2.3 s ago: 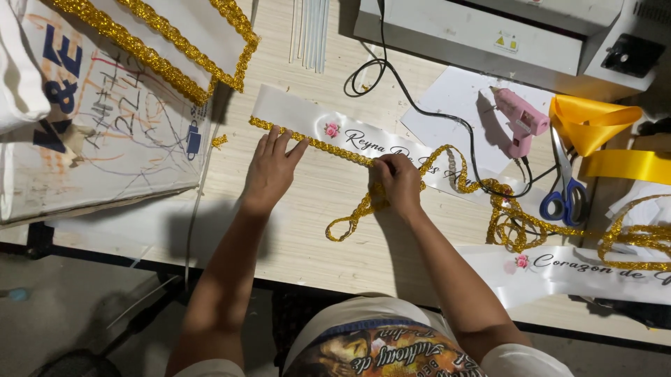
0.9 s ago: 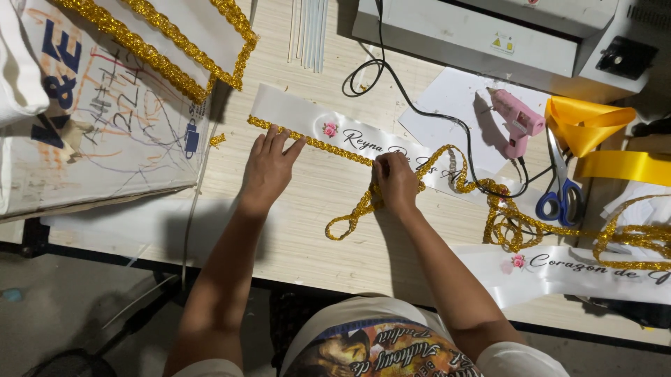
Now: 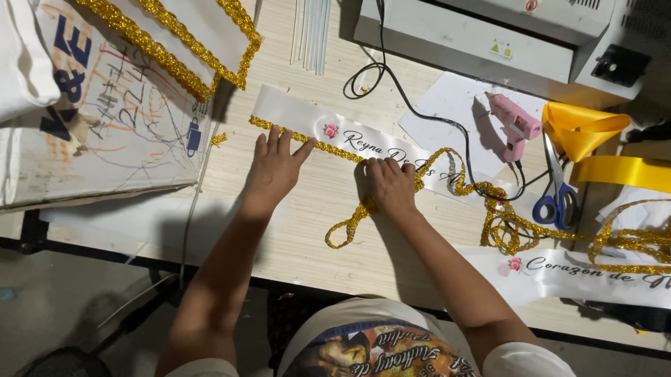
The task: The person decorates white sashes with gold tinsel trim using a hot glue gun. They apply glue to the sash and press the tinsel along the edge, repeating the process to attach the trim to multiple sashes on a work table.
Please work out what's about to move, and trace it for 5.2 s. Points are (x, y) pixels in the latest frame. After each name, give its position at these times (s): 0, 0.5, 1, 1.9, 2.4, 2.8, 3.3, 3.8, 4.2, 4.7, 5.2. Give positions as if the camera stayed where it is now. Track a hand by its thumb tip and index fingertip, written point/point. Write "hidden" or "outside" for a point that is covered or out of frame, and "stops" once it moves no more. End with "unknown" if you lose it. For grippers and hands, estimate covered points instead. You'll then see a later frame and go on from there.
gold tinsel trim: (363, 160) (371, 165) (391, 177) (385, 177) (392, 181) (368, 163) (366, 164) (368, 165) (388, 174) (387, 174) (368, 163)
left hand: (290, 157)/(311, 138) (289, 158)/(310, 138) (289, 158)/(309, 138) (308, 165)/(312, 142) (308, 162)/(307, 139) (304, 157)/(303, 138) (297, 148)/(300, 138) (286, 140)/(283, 130) (303, 162)/(301, 144) stops
right hand: (374, 173)/(372, 161) (382, 176)/(380, 163) (351, 175)/(344, 152) (342, 173)/(332, 155) (350, 176)/(340, 155) (368, 180)/(363, 163) (378, 180)/(372, 166) (381, 180)/(377, 165) (339, 184)/(332, 158) (337, 173)/(328, 150) (357, 183)/(351, 160)

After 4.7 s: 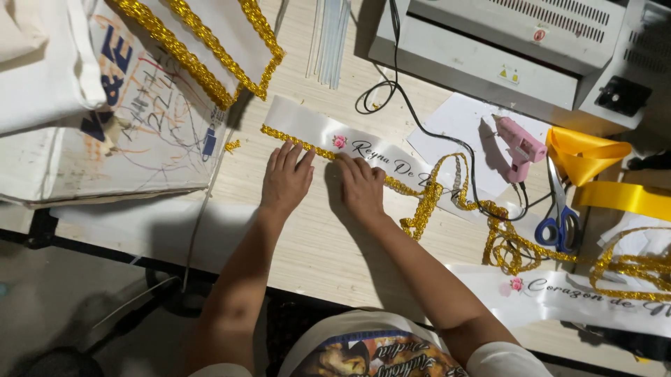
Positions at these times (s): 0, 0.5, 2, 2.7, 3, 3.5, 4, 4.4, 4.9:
gold tinsel trim: (394, 184) (377, 173) (407, 192) (418, 199) (419, 196) (426, 205) (411, 198) (419, 201) (417, 206)
white Reyna De Los Angeles sash: (377, 157) (377, 157) (377, 157) (377, 157) (382, 168) (384, 171) (383, 170) stops
left hand: (312, 168)/(311, 149) (310, 165)/(309, 147) (366, 190)/(373, 179) (367, 189)/(372, 184) (367, 188)/(372, 182) (366, 186)/(370, 181) (361, 189)/(367, 182) (359, 186)/(366, 179) (358, 181)/(361, 175)
right hand: (345, 180)/(339, 158) (364, 191)/(360, 169) (437, 201)/(448, 180) (445, 220)/(455, 212) (474, 223)/(477, 217) (579, 245)/(592, 244) (419, 204)/(420, 201) (482, 234)/(482, 227) (506, 254)/(506, 250)

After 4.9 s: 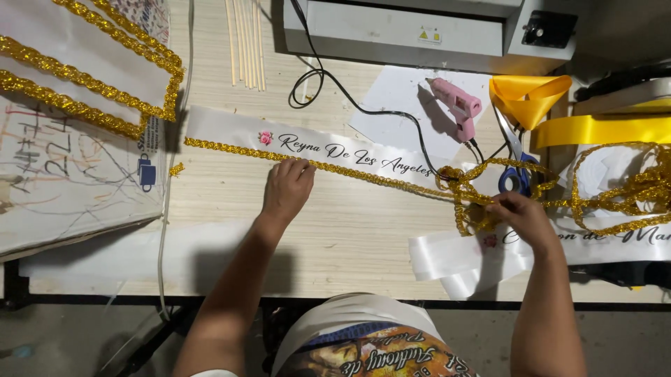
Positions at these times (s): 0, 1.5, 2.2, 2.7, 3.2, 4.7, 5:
gold tinsel trim: (382, 181) (367, 188) (370, 186) (370, 187) (368, 186) stops
pink hot glue gun: (457, 102) (457, 102) (457, 94) (437, 90) (576, 40) (332, 137) (330, 138)
left hand: (312, 173)/(313, 166) (326, 182)/(319, 170) (314, 162)/(296, 159) (311, 164)/(305, 160) (308, 160)/(304, 156) stops
right hand: (488, 207)/(488, 202) (409, 202)/(408, 196) (456, 123)/(483, 108) (447, 104)/(451, 89) (543, 72)/(572, 50) (347, 148)/(349, 137) (343, 147)/(346, 136)

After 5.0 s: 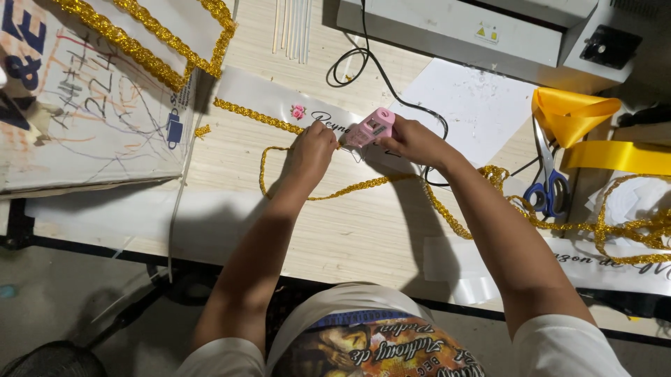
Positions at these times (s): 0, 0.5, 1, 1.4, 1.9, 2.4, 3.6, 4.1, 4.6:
pink hot glue gun: (371, 129) (372, 129) (369, 136) (470, 83) (484, 93) (486, 103) (513, 118) (490, 101) (522, 91)
translucent glue stick: hidden hidden hidden hidden hidden (290, 54) (555, 138) (537, 151) (602, 132)
left hand: (336, 144)/(333, 143) (337, 144)/(333, 142) (337, 142)/(333, 142) (340, 144)/(335, 137) (322, 63)/(314, 57) (304, 80)/(297, 86) (501, 106)/(521, 95) (431, 110)/(434, 94) (355, 141)/(347, 128)
right hand: (379, 141)/(382, 130) (379, 141)/(384, 131) (380, 149)/(386, 140) (462, 111)/(463, 95) (473, 114)/(491, 99) (537, 126)/(542, 108) (526, 122)/(527, 120) (484, 124)/(512, 100) (514, 105)/(506, 97)

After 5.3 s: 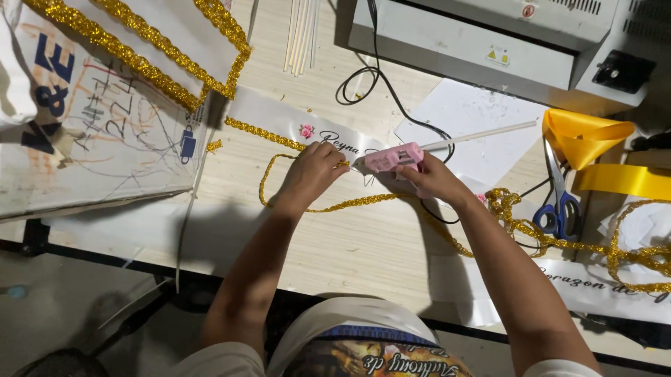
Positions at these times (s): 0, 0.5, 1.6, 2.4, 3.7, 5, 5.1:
gold tinsel trim: (373, 199) (373, 196) (371, 197) (374, 195) (378, 199) (392, 199) (393, 199)
pink hot glue gun: (393, 158) (380, 154) (381, 157) (401, 162) (431, 178) (522, 146) (522, 146)
translucent glue stick: (480, 135) (460, 119) (455, 117) (478, 127) (511, 147) (580, 200) (580, 200)
left hand: (344, 167)/(342, 159) (341, 165)/(339, 160) (339, 164)/(338, 160) (340, 164)/(338, 161) (339, 165)/(337, 161) (331, 166)/(332, 156) (331, 165)/(333, 156)
right hand: (399, 168)/(399, 164) (384, 164)/(388, 163) (387, 166)/(396, 161) (405, 173)/(414, 170) (436, 189)/(443, 187) (493, 194)/(509, 191) (446, 202)/(453, 195)

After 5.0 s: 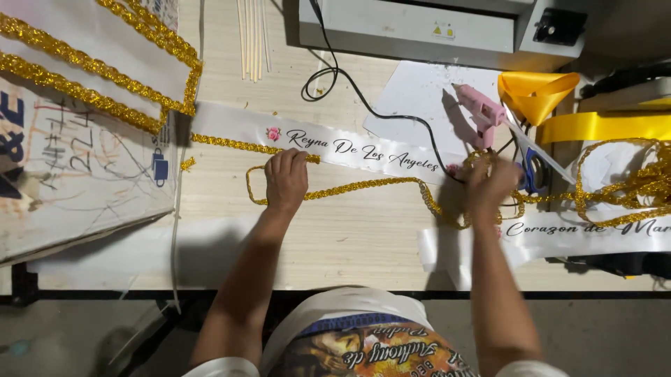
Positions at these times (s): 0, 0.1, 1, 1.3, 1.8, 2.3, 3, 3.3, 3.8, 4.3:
gold tinsel trim: (371, 183) (372, 182) (355, 187) (356, 187) (358, 188) (372, 181) (377, 184) stops
left hand: (306, 161)/(305, 151) (306, 161)/(306, 151) (304, 163)/(306, 152) (305, 164)/(306, 152) (305, 164)/(307, 152) (303, 158)/(301, 147) (437, 210)/(438, 197) (448, 168)/(444, 161) (443, 173)/(443, 171) (373, 148)/(369, 147)
right hand: (468, 161)/(482, 156) (424, 177)/(430, 169) (382, 170)/(371, 159) (380, 176)/(369, 162) (385, 174)/(377, 160) (509, 174)/(501, 178) (475, 179)/(467, 187) (448, 164)/(441, 164) (445, 173)/(442, 164) (445, 164)/(439, 176)

